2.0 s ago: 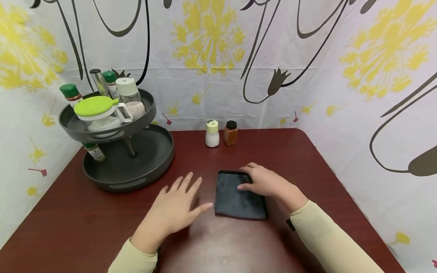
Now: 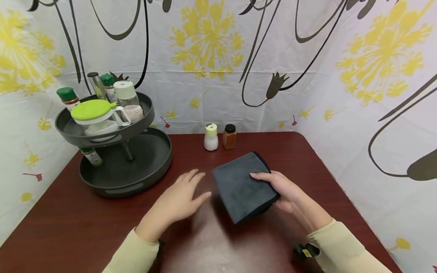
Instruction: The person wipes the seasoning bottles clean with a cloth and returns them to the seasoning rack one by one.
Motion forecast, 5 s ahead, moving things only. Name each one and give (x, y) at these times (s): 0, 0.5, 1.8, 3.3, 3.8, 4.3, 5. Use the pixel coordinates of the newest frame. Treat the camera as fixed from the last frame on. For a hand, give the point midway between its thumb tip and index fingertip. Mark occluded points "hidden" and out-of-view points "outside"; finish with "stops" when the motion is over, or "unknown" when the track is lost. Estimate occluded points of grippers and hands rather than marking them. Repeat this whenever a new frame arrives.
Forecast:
folded gray cloth with black trim: (244, 187) (250, 181) (259, 174) (206, 178) (206, 174) (202, 179) (203, 178)
white shaker with pale yellow cap: (211, 137) (211, 137) (214, 137) hidden (199, 195) hidden hidden
left hand: (212, 183) (213, 147) (218, 134) (210, 180) (212, 187) unknown
right hand: (252, 175) (262, 168) (272, 169) (221, 182) (210, 178) (208, 185) (215, 183)

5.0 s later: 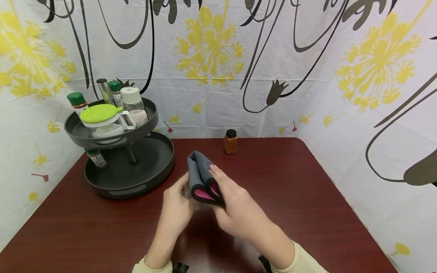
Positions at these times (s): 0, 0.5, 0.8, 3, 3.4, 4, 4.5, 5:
folded gray cloth with black trim: (205, 179) (203, 180) (208, 174) (208, 179) (224, 166) (227, 186) (230, 173) (225, 188)
white shaker with pale yellow cap: hidden hidden (202, 192) hidden (208, 179) (210, 179) (209, 180) (206, 178)
left hand: (203, 179) (207, 189) (215, 187) (214, 187) (216, 171) (215, 167) (215, 169) (211, 166)
right hand: (215, 184) (210, 185) (213, 174) (214, 182) (223, 171) (225, 175) (228, 176) (224, 180)

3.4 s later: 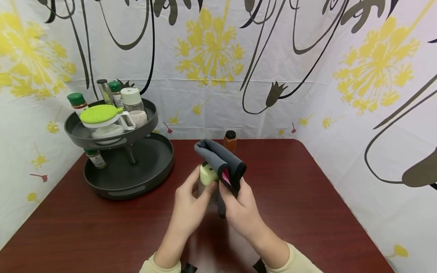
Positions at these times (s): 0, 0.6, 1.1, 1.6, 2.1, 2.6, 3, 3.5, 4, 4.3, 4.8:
folded gray cloth with black trim: (224, 167) (226, 187) (229, 173) (225, 188) (228, 173) (223, 190) (229, 172) (223, 190) (229, 173) (224, 184) (228, 180)
left hand: (216, 171) (214, 168) (215, 170) (211, 167) (215, 170) (207, 166) (216, 170) (210, 167) (216, 170) (210, 168) (212, 168)
right hand: (223, 172) (225, 176) (228, 176) (224, 181) (226, 174) (225, 187) (229, 175) (222, 185) (229, 175) (222, 183) (228, 176)

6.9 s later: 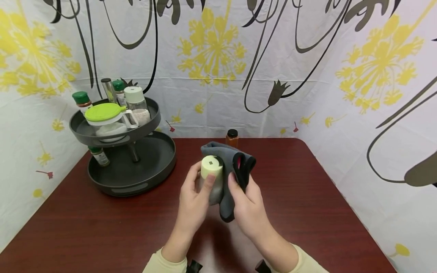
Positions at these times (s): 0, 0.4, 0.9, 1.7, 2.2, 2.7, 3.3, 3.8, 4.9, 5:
folded gray cloth with black trim: (231, 174) (229, 181) (228, 185) (224, 190) (234, 157) (233, 158) (225, 154) (222, 162) (222, 151) (222, 149)
white shaker with pale yellow cap: (212, 179) (210, 177) (210, 179) (207, 176) (217, 161) (215, 155) (209, 152) (206, 149) (207, 155) (206, 155)
left hand: (217, 167) (215, 166) (215, 167) (212, 163) (221, 149) (219, 144) (214, 140) (211, 136) (211, 143) (209, 143)
right hand: (230, 170) (226, 178) (227, 176) (223, 182) (234, 159) (231, 152) (224, 150) (222, 153) (221, 147) (223, 144)

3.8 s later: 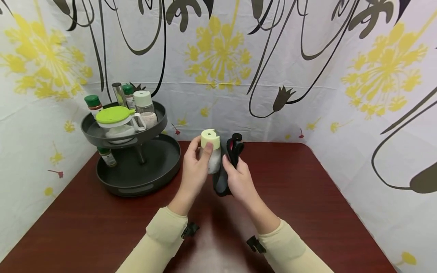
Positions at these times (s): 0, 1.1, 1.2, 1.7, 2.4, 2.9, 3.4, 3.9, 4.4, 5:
folded gray cloth with black trim: (226, 164) (226, 153) (226, 152) (231, 149) (229, 160) (225, 164) (229, 151) (225, 165) (229, 157) (224, 161)
white shaker with pale yellow cap: (211, 151) (212, 158) (211, 157) (213, 158) (213, 159) (213, 159) (215, 161) (212, 162) stops
left hand: (216, 139) (215, 146) (213, 145) (217, 147) (217, 146) (214, 145) (218, 147) (214, 148) stops
right hand: (226, 156) (226, 149) (227, 147) (236, 141) (224, 155) (225, 156) (228, 145) (224, 160) (226, 151) (222, 157)

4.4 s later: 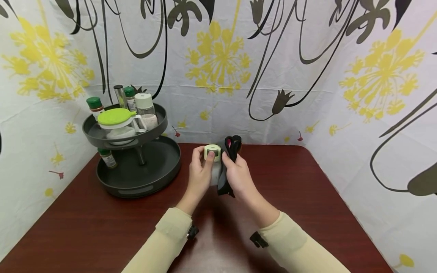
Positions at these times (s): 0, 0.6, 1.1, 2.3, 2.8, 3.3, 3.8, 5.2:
folded gray cloth with black trim: (228, 159) (223, 162) (228, 160) (228, 155) (219, 170) (231, 159) (231, 156) (227, 162)
right hand: (225, 152) (221, 158) (227, 153) (228, 150) (219, 167) (239, 149) (232, 153) (227, 159)

